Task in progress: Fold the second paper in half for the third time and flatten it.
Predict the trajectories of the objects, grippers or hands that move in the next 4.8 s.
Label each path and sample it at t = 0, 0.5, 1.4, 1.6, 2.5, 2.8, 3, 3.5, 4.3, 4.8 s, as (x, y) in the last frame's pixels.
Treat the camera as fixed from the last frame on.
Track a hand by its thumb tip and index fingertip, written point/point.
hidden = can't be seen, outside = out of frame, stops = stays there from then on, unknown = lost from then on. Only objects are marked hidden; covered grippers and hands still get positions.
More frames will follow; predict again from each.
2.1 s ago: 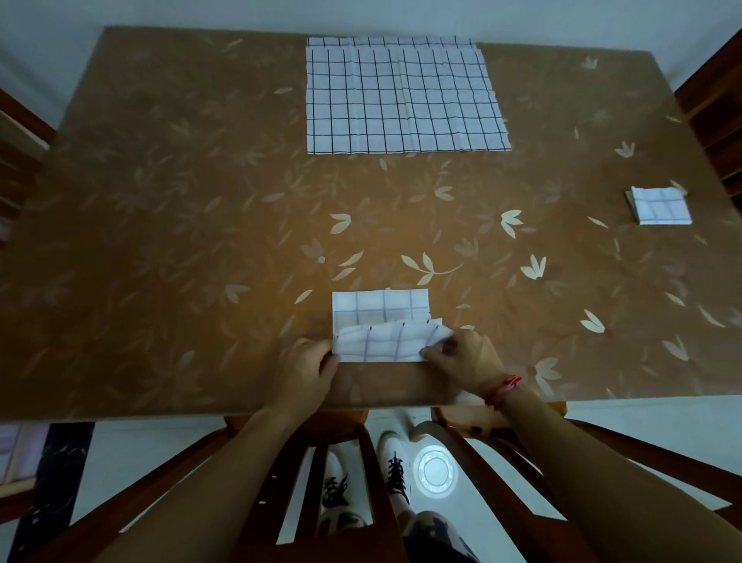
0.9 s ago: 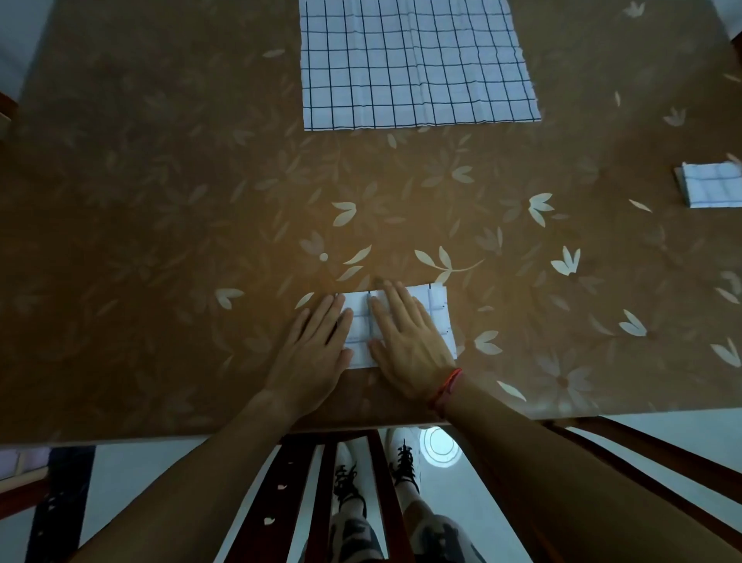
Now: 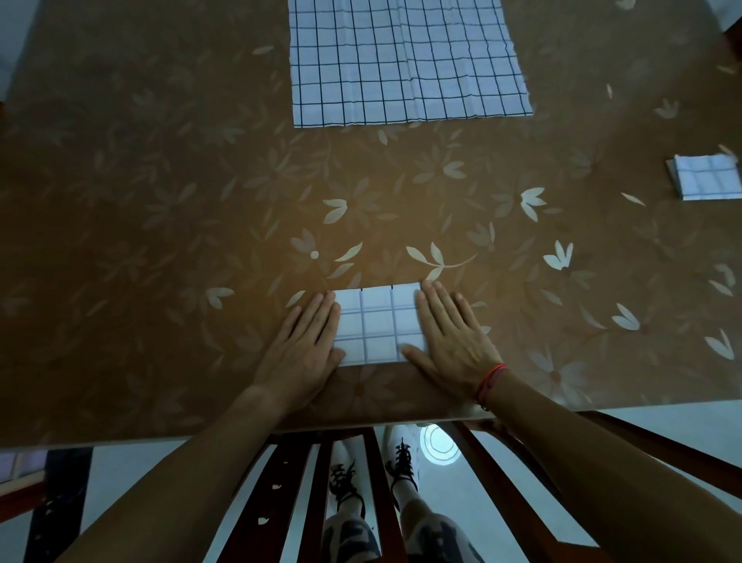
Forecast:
white checkered paper: (385, 324) (390, 323) (390, 324) (391, 325) (392, 329) (398, 318) (403, 327) (399, 350) (394, 325) (391, 325)
left hand: (339, 344)/(330, 305) (342, 346)/(333, 307) (343, 339)/(338, 295) (343, 339)/(338, 295) (345, 341)/(342, 297) (360, 371)/(358, 323) (370, 382)/(368, 333) (357, 387)/(369, 372) (356, 341)/(351, 312) (357, 339)/(358, 312)
right hand: (405, 342)/(424, 294) (422, 313)/(430, 280) (405, 296)/(413, 288) (415, 301)/(415, 289) (418, 305)/(415, 295) (436, 315)/(432, 313) (433, 347)/(429, 336) (452, 384)/(420, 360) (421, 325)/(425, 322) (406, 318)/(405, 292)

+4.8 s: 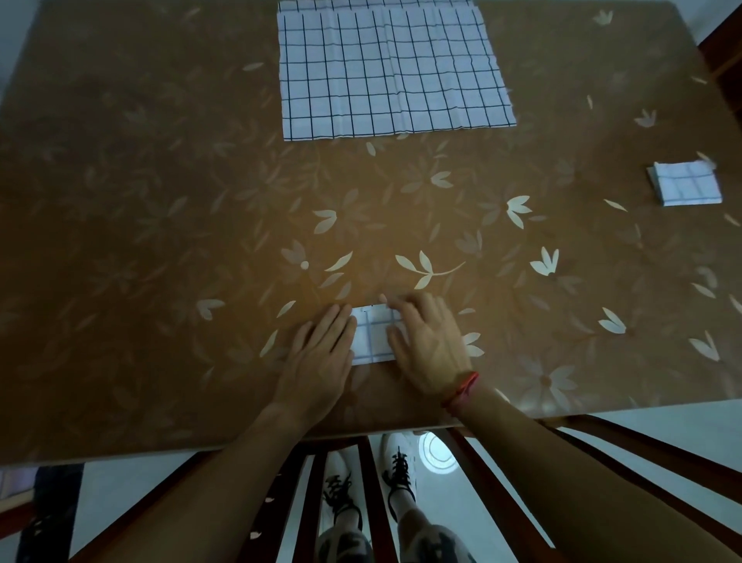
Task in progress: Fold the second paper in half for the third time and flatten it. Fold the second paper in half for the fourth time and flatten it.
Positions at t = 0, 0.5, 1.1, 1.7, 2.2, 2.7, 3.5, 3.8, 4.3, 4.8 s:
white checkered paper: (380, 333) (388, 329) (379, 333) (382, 335) (385, 338) (423, 330) (509, 322) (506, 311) (490, 303) (484, 305)
left hand: (347, 348)/(348, 321) (348, 348)/(347, 317) (349, 349)/(348, 318) (353, 326)/(357, 304) (365, 327)/(379, 326) (428, 329)/(438, 323) (472, 322)/(469, 315) (470, 312)/(470, 306) (457, 307)/(460, 300) (459, 303)/(455, 297)
right hand: (395, 326)/(394, 300) (356, 344)/(364, 309) (392, 339)/(404, 301) (393, 341)/(398, 289) (409, 326)/(400, 315) (472, 328)/(461, 326) (545, 316)/(543, 322) (537, 303)/(538, 306) (512, 296)/(518, 299) (506, 296)/(508, 293)

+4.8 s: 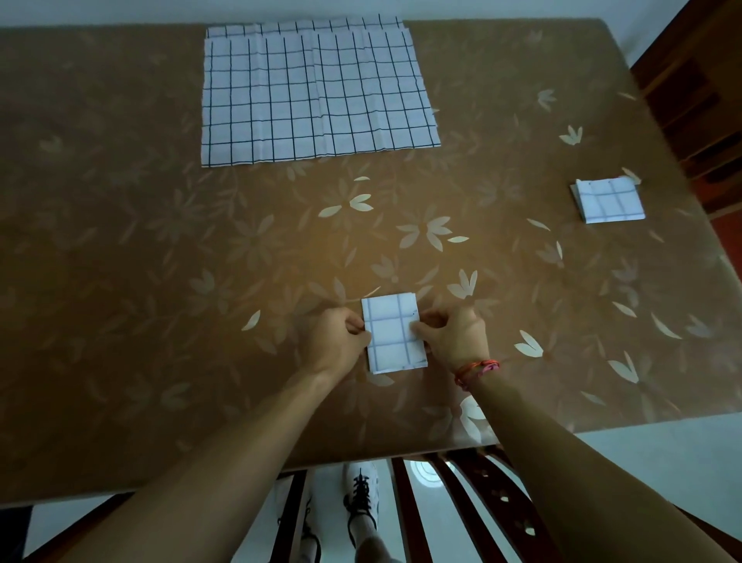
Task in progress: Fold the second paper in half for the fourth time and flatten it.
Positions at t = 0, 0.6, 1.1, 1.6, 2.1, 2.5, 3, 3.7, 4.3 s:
white checkered paper: (394, 332) (393, 333) (389, 331) (390, 332) (394, 333) (396, 333) (396, 333) (398, 329) (412, 325)
left hand: (367, 331)/(363, 325) (370, 347)/(368, 306) (372, 351)/(366, 313) (379, 354)/(370, 301) (350, 320)/(360, 319) (358, 328)/(366, 328) (359, 324)/(365, 326) (304, 326)/(314, 325) (163, 325)/(167, 285)
right hand: (417, 322)/(421, 318) (411, 349)/(416, 316) (374, 342)/(383, 305) (398, 340)/(412, 301) (436, 309)/(431, 327) (428, 312)/(422, 334) (428, 315)/(422, 334) (410, 313)/(409, 300) (293, 280)/(320, 241)

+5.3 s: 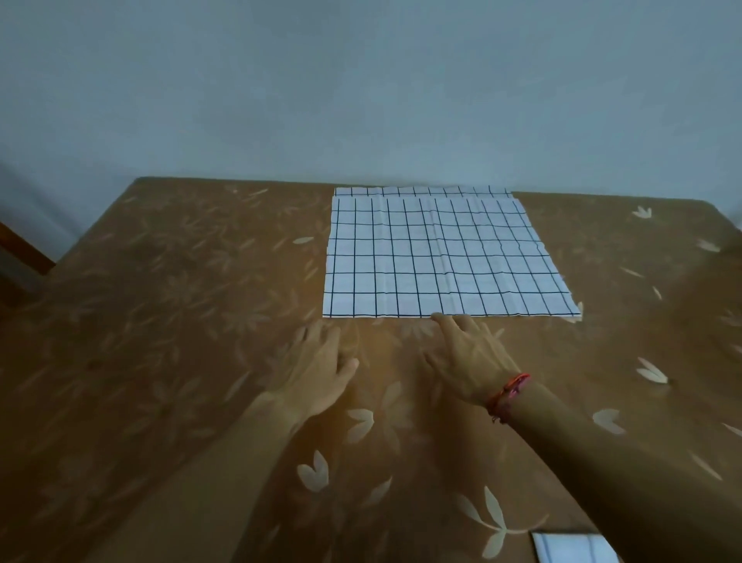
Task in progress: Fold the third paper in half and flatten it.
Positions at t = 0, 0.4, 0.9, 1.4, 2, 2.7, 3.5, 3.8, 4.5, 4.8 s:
white checkered paper: (438, 254) (439, 256) (440, 255) (431, 268) (391, 340) (312, 487) outside outside outside outside
left hand: (354, 352)/(341, 327) (358, 324)/(351, 301) (355, 324)/(352, 316) (354, 341)/(362, 330) (277, 412)/(285, 396) outside outside outside outside outside
right hand: (425, 342)/(432, 315) (407, 324)/(414, 301) (400, 330)/(407, 316) (378, 351)/(378, 316) (359, 437)/(341, 413) outside outside outside outside outside

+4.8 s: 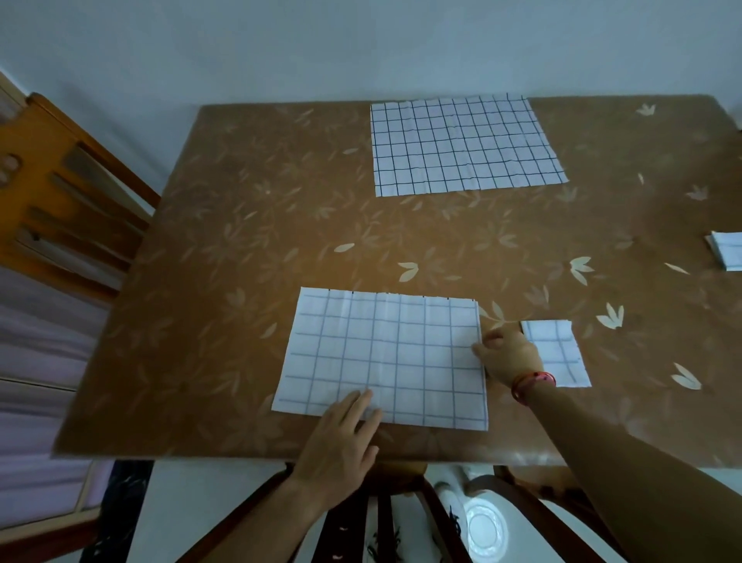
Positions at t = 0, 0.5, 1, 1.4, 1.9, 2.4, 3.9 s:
left hand: (374, 445)/(376, 412) (370, 452)/(364, 412) (364, 454)/(354, 412) (323, 444)/(303, 403) (311, 438)/(286, 401) (400, 431)/(392, 391) (395, 431)/(393, 392)
right hand: (476, 344)/(482, 342) (388, 447)/(389, 406) (378, 469)/(385, 420) (415, 475)/(430, 426) (456, 476)/(474, 429) (462, 455)/(464, 433) (464, 337)/(473, 347)

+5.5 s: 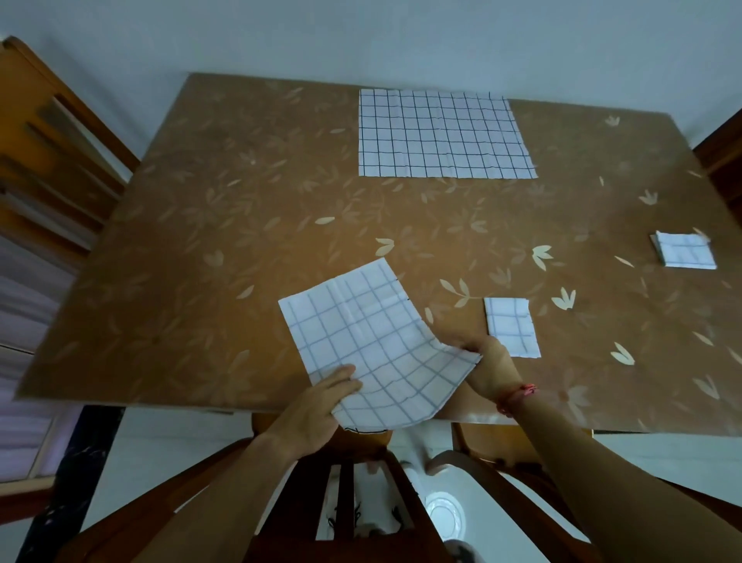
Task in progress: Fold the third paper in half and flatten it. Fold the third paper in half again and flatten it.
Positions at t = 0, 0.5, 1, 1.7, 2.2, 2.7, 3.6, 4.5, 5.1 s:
white checkered paper: (373, 346) (355, 351) (349, 328) (349, 322) stops
left hand: (329, 401)/(358, 375) (287, 415)/(311, 389) (297, 372)/(304, 381) (308, 362)/(294, 339) (303, 365)/(286, 341) (355, 403)/(353, 372) (351, 400)/(340, 364) (335, 398)/(319, 369) (353, 388)/(347, 357)

